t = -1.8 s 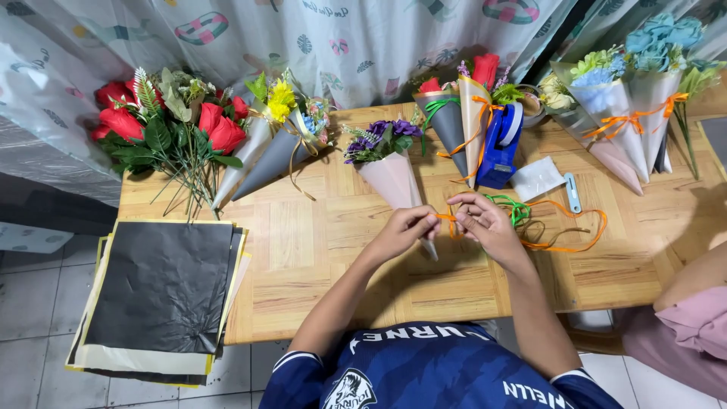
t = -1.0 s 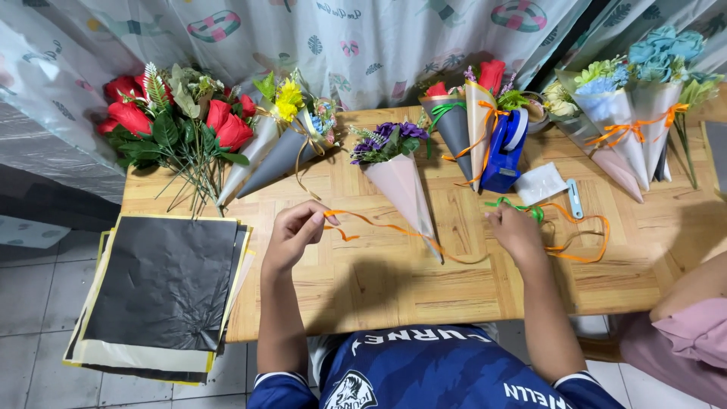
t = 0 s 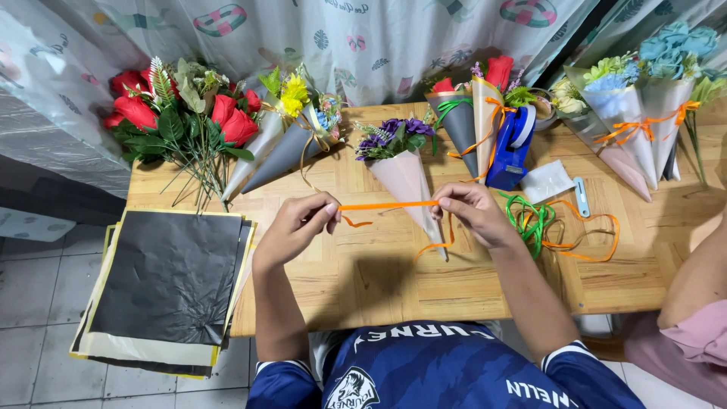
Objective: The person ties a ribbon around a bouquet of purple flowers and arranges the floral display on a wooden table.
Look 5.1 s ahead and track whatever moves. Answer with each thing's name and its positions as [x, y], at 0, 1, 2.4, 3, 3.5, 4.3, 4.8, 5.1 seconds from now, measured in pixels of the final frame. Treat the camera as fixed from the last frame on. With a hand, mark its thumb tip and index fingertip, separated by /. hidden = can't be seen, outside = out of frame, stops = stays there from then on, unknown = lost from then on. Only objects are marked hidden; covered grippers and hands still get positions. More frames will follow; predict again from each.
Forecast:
orange ribbon: [392, 206] [419, 202] [420, 205] [420, 196] [422, 198] [421, 196] stops
left hand: [334, 205]/[338, 222] [414, 201]/[413, 204] [415, 186]/[416, 186] [414, 191]/[419, 184] [421, 193]/[427, 184] [420, 199]/[421, 180] [416, 187]/[413, 176] [417, 193]/[411, 169]
right hand: [440, 201]/[435, 210] [427, 196]/[426, 206] [445, 187]/[437, 187] [428, 194]/[423, 185] [426, 208]/[428, 170] [419, 194]/[420, 191] [417, 187]/[421, 180] [419, 189]/[420, 179]

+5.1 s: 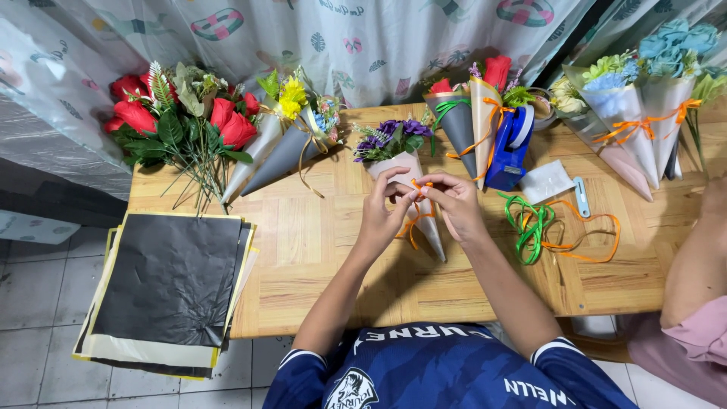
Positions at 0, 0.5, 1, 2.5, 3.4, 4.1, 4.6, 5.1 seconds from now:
orange ribbon: [417, 193] [412, 203] [413, 200] [412, 197] [408, 185] [409, 190] [405, 186] [399, 187]
left hand: [415, 194]/[409, 170] [410, 193]/[410, 172] [409, 193]/[408, 174] [404, 202]/[403, 196] [378, 190]/[380, 187] [384, 186]/[384, 188] [383, 186]/[384, 186] [391, 184]/[392, 186]
right hand: [417, 190]/[418, 180] [416, 194]/[414, 190] [413, 191]/[411, 186] [420, 187]/[418, 176] [437, 179]/[438, 162] [426, 184]/[424, 180] [425, 178]/[414, 178] [403, 193]/[402, 183]

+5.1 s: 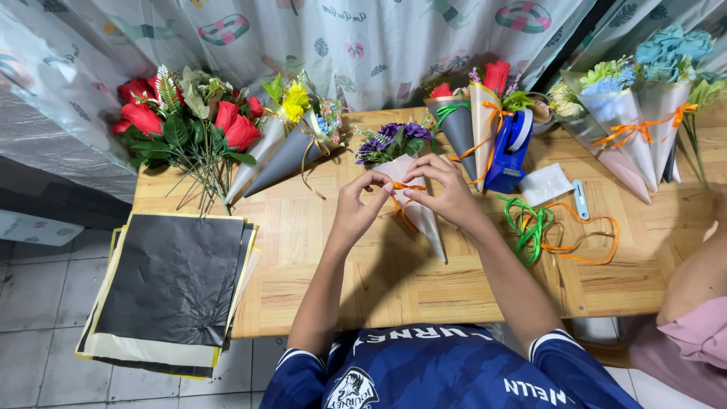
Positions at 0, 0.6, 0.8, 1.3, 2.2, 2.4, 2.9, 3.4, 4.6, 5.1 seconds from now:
orange ribbon: [401, 187] [411, 178] [407, 178] [399, 170] [404, 168] [404, 168] [404, 168] [406, 169] [413, 173] [414, 175]
piece of clear tape: hidden hidden hidden hidden hidden [513, 166] [512, 170] [511, 170] [428, 169] [416, 169]
left hand: [393, 185]/[394, 187] [433, 222]/[441, 235] [448, 242]/[457, 257] [418, 253]/[431, 261] [394, 237]/[413, 242] [395, 237]/[413, 242] [396, 237]/[414, 242] [397, 203]/[402, 198] [406, 172]/[404, 173] [407, 170]/[406, 169]
right hand: [404, 193]/[403, 183] [410, 168]/[410, 166] [403, 169]/[403, 166] [419, 160]/[416, 157] [518, 157]/[520, 160] [521, 161]/[520, 164] [512, 175]/[511, 178] [510, 173]/[510, 177] [430, 174]/[431, 173] [414, 173]/[416, 168]

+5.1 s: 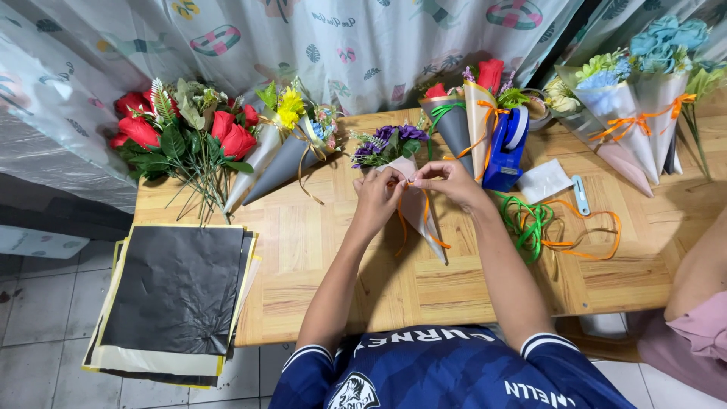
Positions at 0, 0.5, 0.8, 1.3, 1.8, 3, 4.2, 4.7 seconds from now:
orange ribbon: [411, 186] [409, 187] [409, 185] [408, 183] [403, 179] [411, 165] stops
piece of clear tape: [412, 182] [410, 182] [410, 181] [407, 181] [399, 174] [409, 164] stops
left hand: [403, 183]/[402, 182] [403, 183]/[403, 183] [405, 182]/[404, 183] [399, 182]/[396, 181] [393, 180]/[387, 174] [397, 165]/[387, 157] [404, 165]/[399, 164] [401, 159]/[397, 168]
right hand: [411, 186]/[413, 180] [408, 184]/[410, 179] [411, 182]/[411, 177] [406, 182]/[415, 178] [403, 177]/[404, 163] [412, 180]/[414, 170] [409, 189]/[406, 177] [411, 187]/[409, 182]

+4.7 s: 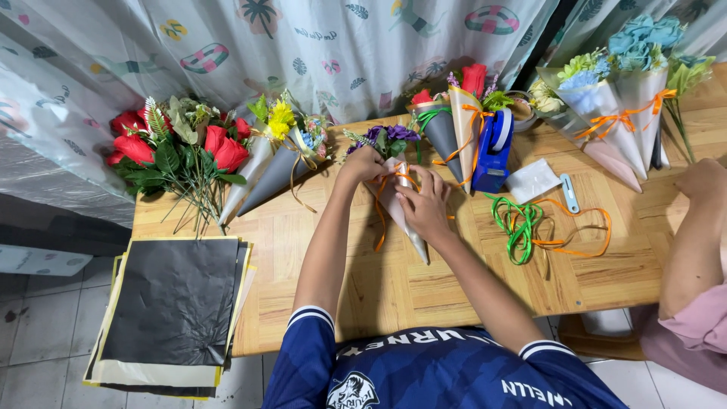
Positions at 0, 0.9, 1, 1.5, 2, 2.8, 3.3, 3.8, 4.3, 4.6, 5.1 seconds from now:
left hand: [390, 168]/[386, 177] [392, 175]/[388, 174] [390, 173]/[388, 173] [391, 170]/[390, 165] [372, 187]/[370, 190] [372, 184]/[375, 190] [363, 182]/[364, 177] [379, 188]/[375, 189] stops
right hand: [399, 195]/[397, 190] [411, 163]/[411, 162] [410, 163]/[411, 162] [410, 171]/[413, 168] [412, 167]/[413, 164] [413, 165]/[414, 165] [421, 161]/[418, 157] [413, 168]/[414, 157] [413, 166]/[413, 161] [413, 169]/[412, 168] [413, 171]/[412, 169]

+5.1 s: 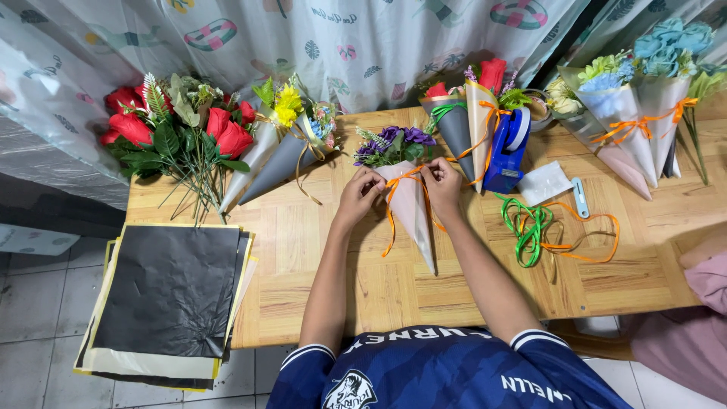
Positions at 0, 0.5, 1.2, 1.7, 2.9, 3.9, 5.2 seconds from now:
left hand: [384, 184]/[384, 185] [383, 183]/[383, 185] [380, 182]/[376, 184] [358, 169]/[367, 159] [401, 165]/[398, 161] [397, 168]/[393, 155] [398, 158]/[393, 144]
right hand: [424, 167]/[423, 166] [425, 166]/[424, 166] [424, 168]/[424, 166] [420, 169]/[425, 157] [429, 211]/[425, 216] [421, 252]/[435, 252] [420, 248]/[433, 249]

